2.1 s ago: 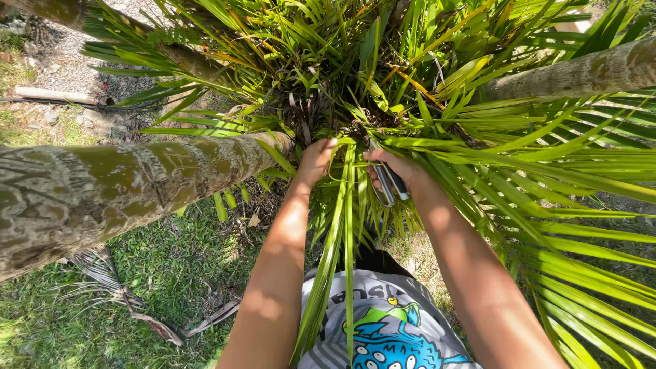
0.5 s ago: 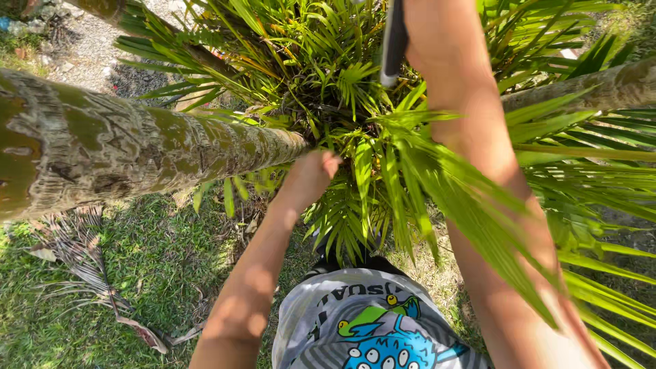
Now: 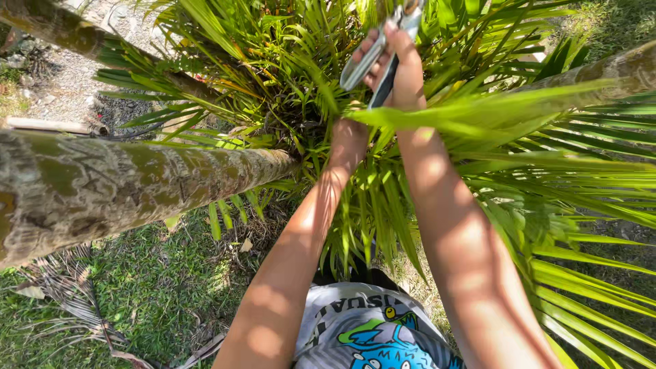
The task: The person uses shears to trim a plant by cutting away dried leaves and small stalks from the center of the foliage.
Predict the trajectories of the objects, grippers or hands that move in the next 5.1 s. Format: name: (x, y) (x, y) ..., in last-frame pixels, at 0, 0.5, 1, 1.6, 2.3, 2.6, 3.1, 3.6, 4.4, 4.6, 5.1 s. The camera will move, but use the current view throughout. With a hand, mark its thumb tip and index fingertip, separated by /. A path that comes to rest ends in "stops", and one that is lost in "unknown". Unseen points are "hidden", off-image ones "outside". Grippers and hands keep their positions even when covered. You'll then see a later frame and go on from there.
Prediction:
pruning shears: (387, 46) (413, 130) (406, 128) (401, 126) (398, 113) (406, 145) (420, 144) (422, 134) (391, 186) (387, 182) (382, 166)
left hand: (366, 120)/(368, 116) (325, 133)/(320, 115) (369, 137)/(362, 139) (315, 131)/(313, 144) (222, 239)/(206, 245) (397, 171)/(399, 168) (362, 137)/(369, 135) (371, 152)/(367, 151) (364, 136)/(367, 135) (358, 144)/(362, 143) (359, 148)/(366, 141)
right hand: (392, 31)/(371, 36) (401, 131)/(398, 132) (394, 132)/(393, 133) (389, 129)/(389, 134) (386, 133)/(383, 137) (400, 135)/(395, 138) (413, 141)/(405, 145) (414, 141)/(404, 143) (379, 166)/(374, 175) (379, 157)/(377, 164) (373, 163)/(371, 167)

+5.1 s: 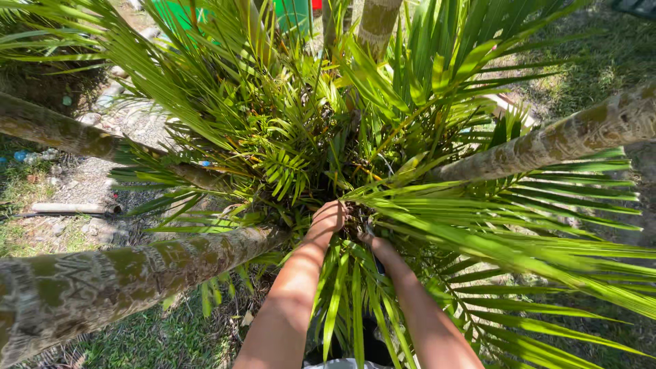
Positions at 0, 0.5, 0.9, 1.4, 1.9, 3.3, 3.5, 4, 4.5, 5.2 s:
pruning shears: (369, 234) (375, 206) (431, 161) (490, 173) hidden (395, 121) (407, 127) (398, 139) (411, 159) (402, 156)
crumpled dry leaf piece: hidden hidden hidden hidden hidden (362, 138) (339, 178) (194, 325) hidden hidden
left hand: (344, 219)/(350, 213) (270, 284)/(270, 279) outside (298, 258)/(306, 250) (310, 184)/(304, 165) (356, 135)/(356, 137) (329, 174)/(333, 176) (198, 330)/(192, 331) (330, 188)/(332, 183) (368, 159)/(365, 161)
right hand: (360, 232)/(360, 235) (360, 212)/(365, 215) (395, 161)/(401, 165) (387, 134)/(391, 139) (331, 94)/(336, 101) (394, 140)/(406, 133) (401, 145)/(416, 140) (397, 160)/(414, 150) (408, 181)/(422, 170) (408, 175)/(420, 157)

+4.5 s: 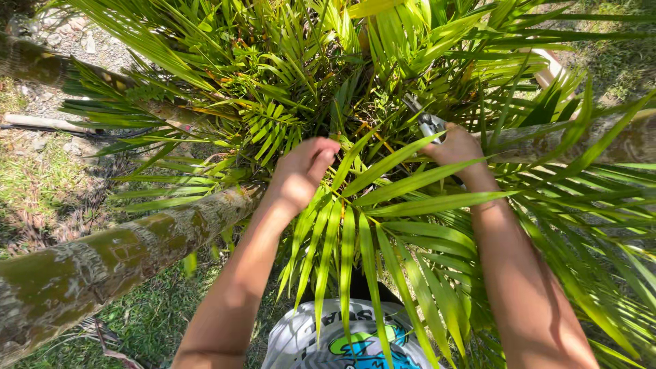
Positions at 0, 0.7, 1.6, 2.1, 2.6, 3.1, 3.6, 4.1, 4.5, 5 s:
pruning shears: (427, 123) (418, 119) (451, 112) (416, 115) (419, 120) (402, 108) (397, 99) (393, 112) (352, 64) (198, 296)
left hand: (325, 157)/(329, 150) (376, 113)/(372, 115) (389, 89)/(388, 82) (346, 92)/(351, 94) (399, 85)/(395, 83) (368, 86)/(363, 86) (364, 98)/(358, 98) (365, 103)/(362, 98) (299, 179)/(307, 179) (138, 298)/(143, 293)
right hand: (420, 150)/(438, 138) (421, 144)/(439, 123) (436, 121)/(445, 126) (411, 136)/(429, 133) (409, 139)/(423, 142) (409, 131)/(422, 113) (404, 113)/(413, 100) (394, 135)/(410, 110) (329, 77)/(346, 83) (186, 305)/(200, 284)

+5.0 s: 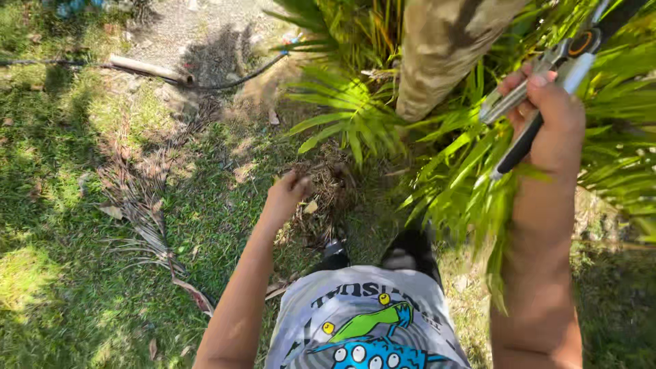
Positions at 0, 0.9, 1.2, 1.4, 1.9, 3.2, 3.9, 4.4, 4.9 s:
pruning shears: (554, 77) (458, 228) (441, 236) (434, 217) (427, 191) (450, 191) (442, 200) (437, 206) (496, 244)
left hand: (305, 181)/(304, 181) (411, 156)/(406, 156) (384, 179)/(382, 178) (339, 194)/(332, 199) (413, 150)/(413, 142) (427, 171)/(427, 168) (426, 167)/(426, 165) (405, 155)/(409, 148) (508, 179)/(498, 171)
right hand: (543, 82)/(537, 77) (442, 228)/(445, 233) (430, 240)/(435, 242) (423, 219)/(427, 226) (419, 174)/(420, 176) (450, 163)/(444, 166) (444, 168)/(442, 176) (439, 176)/(433, 180) (496, 235)/(485, 236)

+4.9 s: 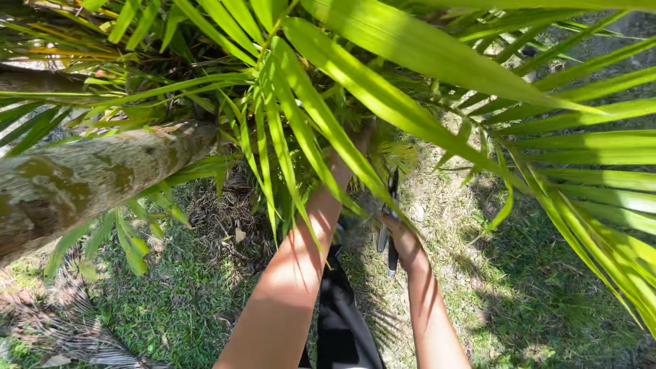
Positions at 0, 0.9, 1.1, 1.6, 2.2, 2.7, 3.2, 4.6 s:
pruning shears: (390, 220) (367, 236) (379, 233) (395, 153) (489, 67) (516, 49) (533, 41) outside
pale dry leaf strip: hidden hidden hidden hidden hidden outside (224, 44) hidden
left hand: (374, 126)/(362, 120) (324, 193)/(322, 183) (312, 215)/(306, 212) (140, 285)/(136, 284) (403, 46)/(405, 38) outside (219, 11)/(234, 20) (179, 3)/(206, 7)
right hand: (382, 214)/(376, 215) (353, 234)/(363, 227) (364, 232)/(369, 235) (375, 150)/(383, 167) (475, 71)/(447, 68) (510, 78)/(477, 64) (525, 80)/(471, 61) outside/(278, 1)

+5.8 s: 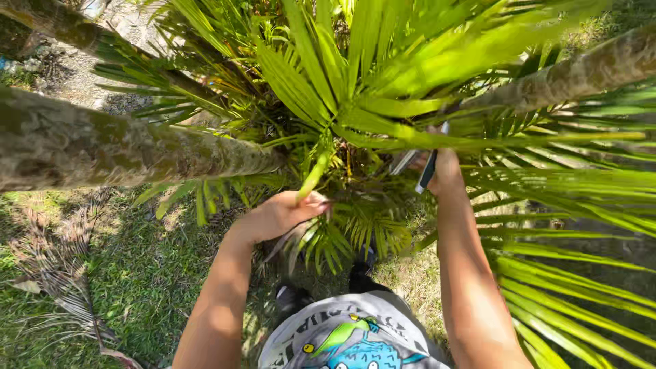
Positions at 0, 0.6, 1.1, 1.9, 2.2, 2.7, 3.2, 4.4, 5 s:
pruning shears: (425, 156) (407, 226) (464, 199) (409, 96) (354, 92) (327, 101) (340, 121) (323, 120) (323, 125)
pale dry leaf strip: (295, 238) (125, 285) hidden hidden hidden hidden hidden hidden hidden
thin brown stalk: hidden hidden hidden hidden (289, 81) (286, 86) (277, 86) (273, 89) (276, 94)
left hand: (318, 212)/(322, 212) (135, 271)/(131, 267) (378, 185)/(392, 178) (296, 58)/(295, 57) (275, 73)/(280, 74) (275, 80)/(283, 82) (257, 82)/(272, 86) (252, 86)/(266, 89) (249, 87)/(264, 95)
right hand: (434, 128)/(423, 137) (402, 222)/(394, 220) (457, 199)/(445, 190) (400, 112)/(402, 115) (342, 99)/(343, 102) (326, 83)/(318, 99) (325, 93)/(335, 120) (312, 95)/(316, 117) (311, 108)/(315, 119)

